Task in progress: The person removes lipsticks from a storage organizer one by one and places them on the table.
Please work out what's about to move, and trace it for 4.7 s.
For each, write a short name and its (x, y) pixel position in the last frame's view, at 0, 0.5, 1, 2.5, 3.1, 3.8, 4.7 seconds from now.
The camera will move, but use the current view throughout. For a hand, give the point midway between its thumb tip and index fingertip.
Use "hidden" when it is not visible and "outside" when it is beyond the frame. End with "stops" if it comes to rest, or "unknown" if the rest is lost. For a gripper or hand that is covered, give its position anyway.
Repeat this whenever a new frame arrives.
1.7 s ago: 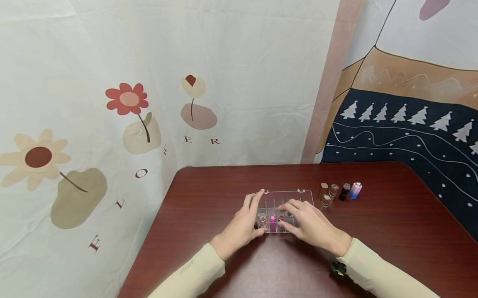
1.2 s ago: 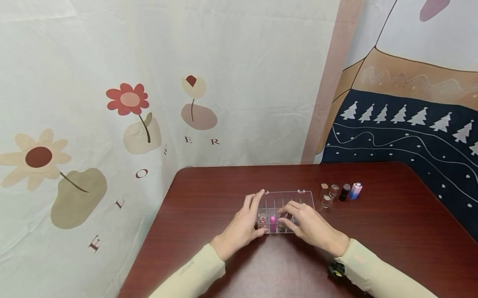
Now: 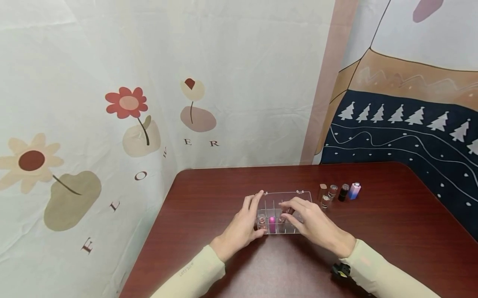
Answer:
clear rose-gold lipstick: (283, 219) (288, 215) (298, 210) (332, 197) (340, 197) (338, 201) (337, 202)
right hand: (275, 213) (282, 210) (290, 206) (326, 194) (334, 193) (332, 196) (330, 198)

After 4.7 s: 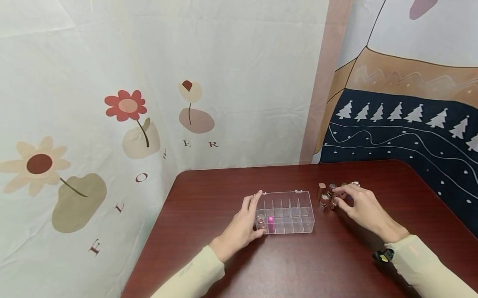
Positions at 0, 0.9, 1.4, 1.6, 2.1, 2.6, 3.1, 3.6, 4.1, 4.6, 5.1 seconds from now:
right hand: (329, 197) (328, 198) (329, 195) (328, 194) (314, 197) (291, 208) (274, 214) (266, 219) (263, 221) (264, 218) (266, 213)

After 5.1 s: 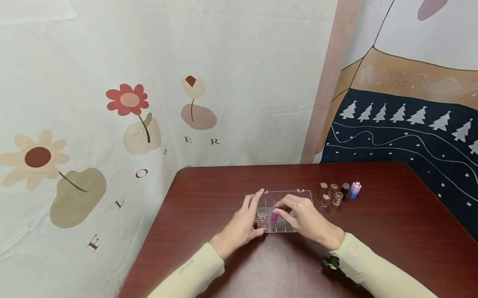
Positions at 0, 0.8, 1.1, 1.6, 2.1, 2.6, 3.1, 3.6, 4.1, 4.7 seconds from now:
bright pink lipstick: (275, 217) (282, 211) (287, 210) (298, 205) (312, 198) (324, 191) (341, 185) (350, 187) (350, 194) (348, 200)
right hand: (268, 212) (276, 207) (281, 206) (294, 199) (309, 193) (323, 185) (341, 179) (349, 181) (347, 188) (345, 194)

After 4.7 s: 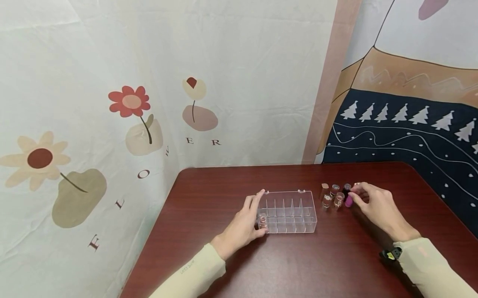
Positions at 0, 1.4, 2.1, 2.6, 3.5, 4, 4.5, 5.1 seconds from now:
clear rose-gold lipstick: (264, 222) (264, 222) (264, 222) (264, 222) (264, 221) (264, 219) (265, 217) (272, 215)
right hand: (346, 195) (320, 193) (286, 207) (270, 214) (255, 219) (255, 219) (256, 216) (265, 211)

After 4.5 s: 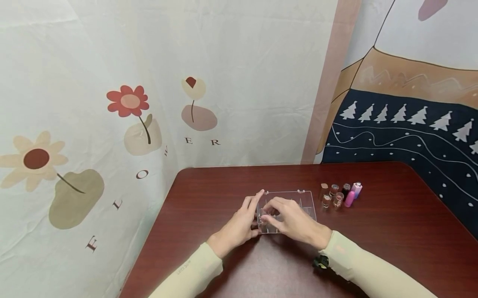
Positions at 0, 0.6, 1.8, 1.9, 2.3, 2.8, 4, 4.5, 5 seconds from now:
clear rose-gold lipstick: (265, 218) (271, 215) (298, 200) (301, 198) (314, 192) (328, 188) (363, 186) (364, 194) (362, 200)
right hand: (256, 216) (265, 212) (294, 196) (297, 195) (311, 188) (327, 182) (364, 179) (363, 188) (357, 194)

